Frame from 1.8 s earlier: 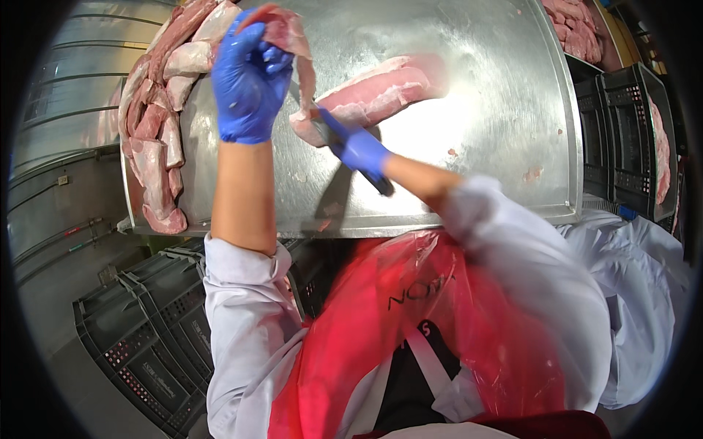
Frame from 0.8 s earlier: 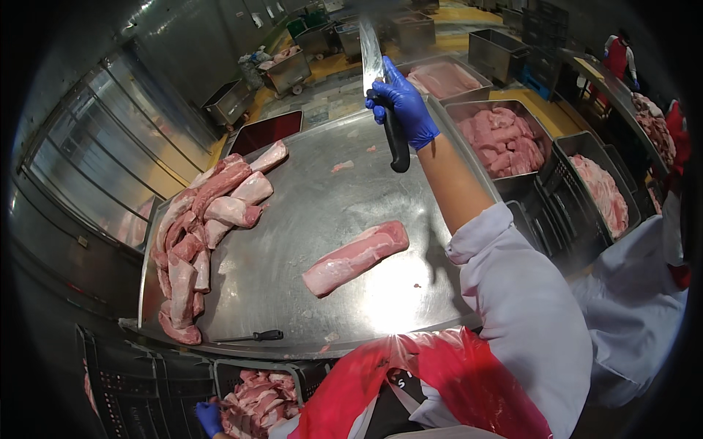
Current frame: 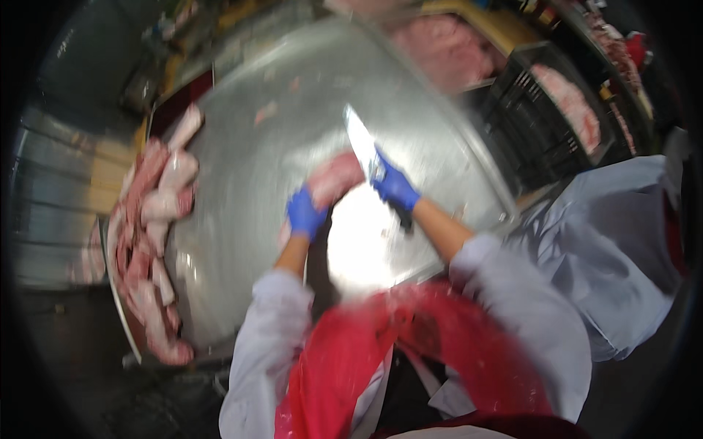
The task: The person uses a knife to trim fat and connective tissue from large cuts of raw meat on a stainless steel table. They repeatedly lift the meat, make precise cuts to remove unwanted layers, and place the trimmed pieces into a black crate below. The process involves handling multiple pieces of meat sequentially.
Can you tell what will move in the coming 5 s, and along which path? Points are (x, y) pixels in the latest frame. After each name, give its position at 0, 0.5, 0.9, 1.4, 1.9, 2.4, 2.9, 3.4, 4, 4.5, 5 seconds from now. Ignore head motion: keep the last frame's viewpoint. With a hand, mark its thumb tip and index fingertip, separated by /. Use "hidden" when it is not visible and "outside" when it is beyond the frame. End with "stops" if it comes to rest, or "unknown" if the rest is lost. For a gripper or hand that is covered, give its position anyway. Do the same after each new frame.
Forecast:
black-handled butcher knife: (376, 170) (381, 157) (406, 158) (395, 174) (380, 184) (371, 180) (392, 257) (383, 188) (349, 221) (329, 221) (318, 242)
pink pork loin: (324, 189) (336, 183) (343, 189) (340, 182) (333, 180) (336, 180) (335, 186) (329, 188) (331, 185) (325, 190) (314, 199)
strip of fat trimming: hidden hidden hidden hidden hidden hidden hidden hidden (324, 172) (305, 180) (278, 198)
left hand: (328, 202)/(314, 186) (325, 223)/(307, 200) (253, 48)/(247, 43) (338, 213)/(322, 184) (320, 198)/(315, 175) (325, 201)/(318, 177) (324, 204)/(313, 182) (341, 179)/(340, 178) (324, 161)/(325, 163) (302, 158)/(303, 159) (267, 167)/(269, 167)
right hand: (376, 175)/(379, 145) (375, 153)/(377, 123) (396, 167)/(409, 139) (392, 178)/(401, 150) (378, 189)/(383, 160) (368, 192)/(373, 162) (393, 258)/(395, 226) (378, 197)/(386, 168) (347, 222)/(341, 192) (333, 226)/(324, 201) (314, 241)/(302, 214)

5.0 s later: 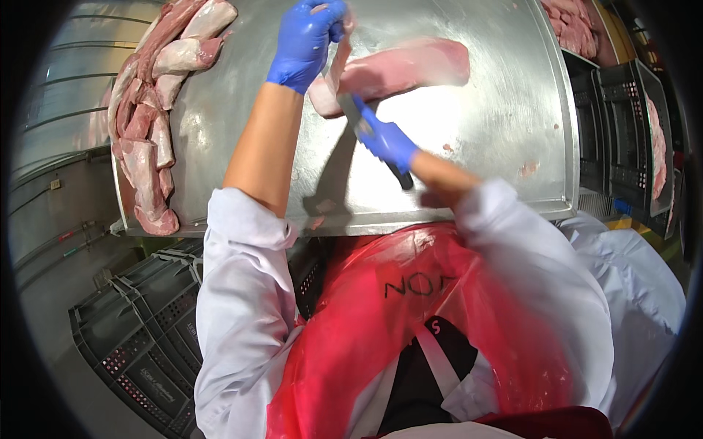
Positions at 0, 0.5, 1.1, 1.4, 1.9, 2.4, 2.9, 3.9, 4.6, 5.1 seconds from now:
black-handled butcher knife: (364, 127) (325, 165) (383, 116) (395, 184) (380, 98) (341, 112) (393, 64) (392, 63) (396, 106) (399, 79)
pink pork loin: (390, 70) (381, 81) (381, 81) (381, 81) (379, 82) (379, 81) (379, 81) (379, 81) (379, 81) (393, 137)
strip of fat trimming: (341, 53) (188, 108) hidden hidden hidden hidden hidden hidden hidden hidden
small meat scrap: hidden hidden hidden hidden hidden (315, 78) (205, 269) hidden hidden hidden
left hand: (340, 10)/(341, 12) (81, 184)/(86, 152) (219, 330)/(204, 319) (195, 189)/(181, 171) (328, 80)/(325, 79) (310, 66)/(311, 70) (189, 274)/(193, 279) (335, 98)/(310, 90) (285, 102)/(276, 101) (340, 71)/(340, 76)
right hand: (359, 125)/(355, 88) (330, 171)/(317, 141) (382, 124)/(382, 87) (396, 186)/(390, 147) (379, 106)/(391, 71) (338, 130)/(341, 96) (401, 76)/(379, 51) (391, 70)/(383, 37) (402, 118)/(386, 87) (397, 84)/(393, 48)

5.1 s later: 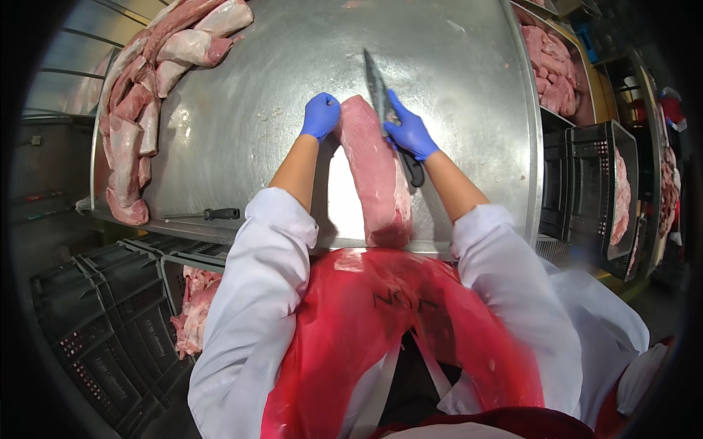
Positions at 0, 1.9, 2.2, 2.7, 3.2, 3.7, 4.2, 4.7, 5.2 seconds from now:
black-handled butcher knife: (390, 119) (399, 193) (463, 107) (478, 161) (452, 120) (451, 213) (441, 127) (422, 134) (422, 171)
pink pork loin: (376, 170) (357, 175) (357, 175) (381, 152) (396, 149) (394, 155) (388, 154) stops
left hand: (337, 100)/(335, 105) (179, 298)/(174, 299) (200, 309)/(179, 282) (416, 173)/(408, 133) (386, 174)/(375, 139) (393, 169)/(373, 145) (414, 107)/(404, 112) (415, 108)/(411, 112) (415, 104)/(413, 109)
right hand: (387, 123)/(390, 90) (419, 192)/(382, 181) (456, 107)/(456, 74) (472, 161)/(480, 145) (448, 130)/(446, 104) (449, 209)/(457, 175) (441, 128)/(458, 104) (423, 137)/(432, 110) (418, 166)/(422, 134)

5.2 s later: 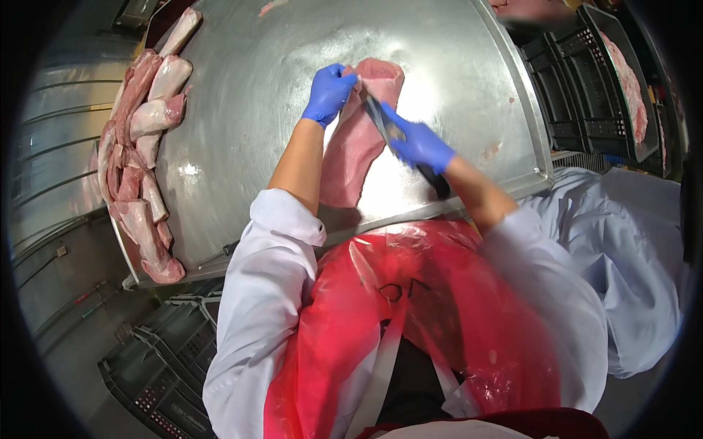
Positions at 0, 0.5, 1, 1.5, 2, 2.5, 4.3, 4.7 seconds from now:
black-handled butcher knife: (395, 136) (366, 127) (331, 181) (357, 118) (413, 191) (471, 129) (429, 87) (427, 88)
pink pork loin: (358, 134) (357, 130) (348, 132) (337, 139) (360, 103) (379, 105) hidden hidden
large fat-capped pork loin: (135, 88) (135, 88) (135, 88) (135, 88) (135, 88) (135, 88) hidden (148, 75)
strip of fat trimming: (354, 83) (340, 86) (207, 249) hidden hidden hidden hidden hidden
left hand: (357, 74)/(358, 80) (335, 61)/(337, 63) (156, 330)/(138, 303) (337, 186)/(309, 160) (284, 134)/(273, 125) (386, 81)/(356, 50) unknown
right hand: (388, 134)/(380, 100) (363, 143)/(354, 109) (337, 191)/(318, 158) (366, 125)/(351, 95) (426, 205)/(420, 170) (463, 138)/(484, 108) (421, 100)/(442, 72) (418, 102)/(440, 76)

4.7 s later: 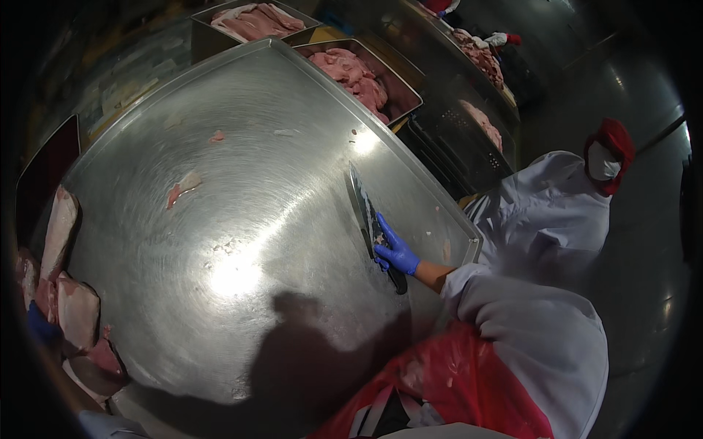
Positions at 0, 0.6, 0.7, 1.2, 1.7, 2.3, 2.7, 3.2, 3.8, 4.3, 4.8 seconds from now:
black-handled butcher knife: (376, 234) (369, 236) (366, 234) (409, 230) (402, 197) (381, 237) (381, 239) (314, 192) (308, 190) (321, 220) (350, 271)
large fat-capped pork loin: (46, 307) (171, 366) (212, 357) (394, 269) (356, 272) (279, 282) (247, 278) (290, 257) (306, 257) (317, 252) (322, 263)
left hand: (64, 312)/(44, 293) (221, 356)/(194, 333) (260, 327)/(229, 304) (344, 283)/(331, 253) (325, 305)/(316, 298) (297, 264)/(249, 244) (279, 249)/(238, 229) (298, 227)/(256, 194) (303, 228)/(261, 197) (329, 277)/(289, 248) (320, 265)/(281, 240)
right hand: (376, 251)/(379, 218) (368, 250)/(370, 216) (366, 248)/(369, 215) (407, 237)/(414, 210) (403, 213)/(395, 196) (381, 245)/(376, 229) (380, 245)/(374, 228) (304, 170)/(300, 139) (296, 191)/(285, 158) (324, 231)/(308, 193) (352, 278)/(334, 242)

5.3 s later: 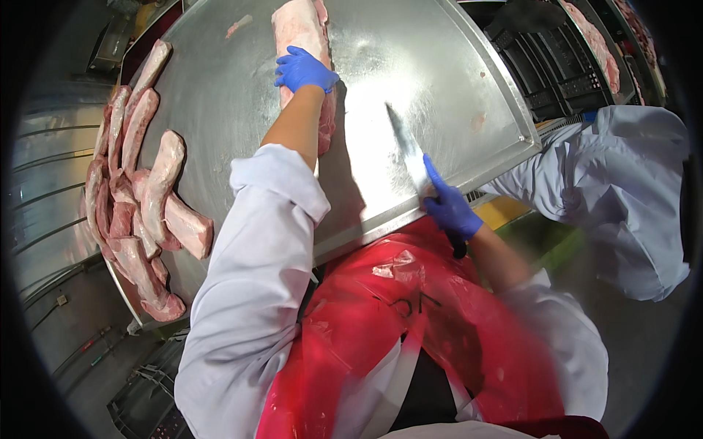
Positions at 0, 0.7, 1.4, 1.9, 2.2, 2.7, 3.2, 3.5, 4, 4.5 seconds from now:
black-handled butcher knife: (426, 187) (462, 120) (350, 81) (348, 111) (336, 138) (387, 193) (309, 117) (281, 60) (355, 84) (325, 64)
large fat-capped pork loin: (308, 75) (307, 114) (342, 122) (335, 114) (330, 110) (316, 125) (305, 137) (305, 137) (329, 138) (334, 146)
long strip of red meat: hidden hidden (301, 52) (297, 78) (281, 90) (211, 244) (190, 395) (281, 374) hidden hidden
left hand: (330, 73)/(284, 51) (290, 66)/(280, 65) (300, 39)/(297, 39) (270, 19)/(276, 3) (231, 4)/outside unknown
right hand: (426, 200)/(427, 156) (463, 132)/(471, 98) (355, 81)/(319, 69) (372, 112)/(331, 102) (359, 140)/(322, 129) (369, 195)/(340, 188) (317, 128)/(281, 109) (281, 69)/(257, 51) (352, 91)/(341, 56) (320, 75)/(301, 63)

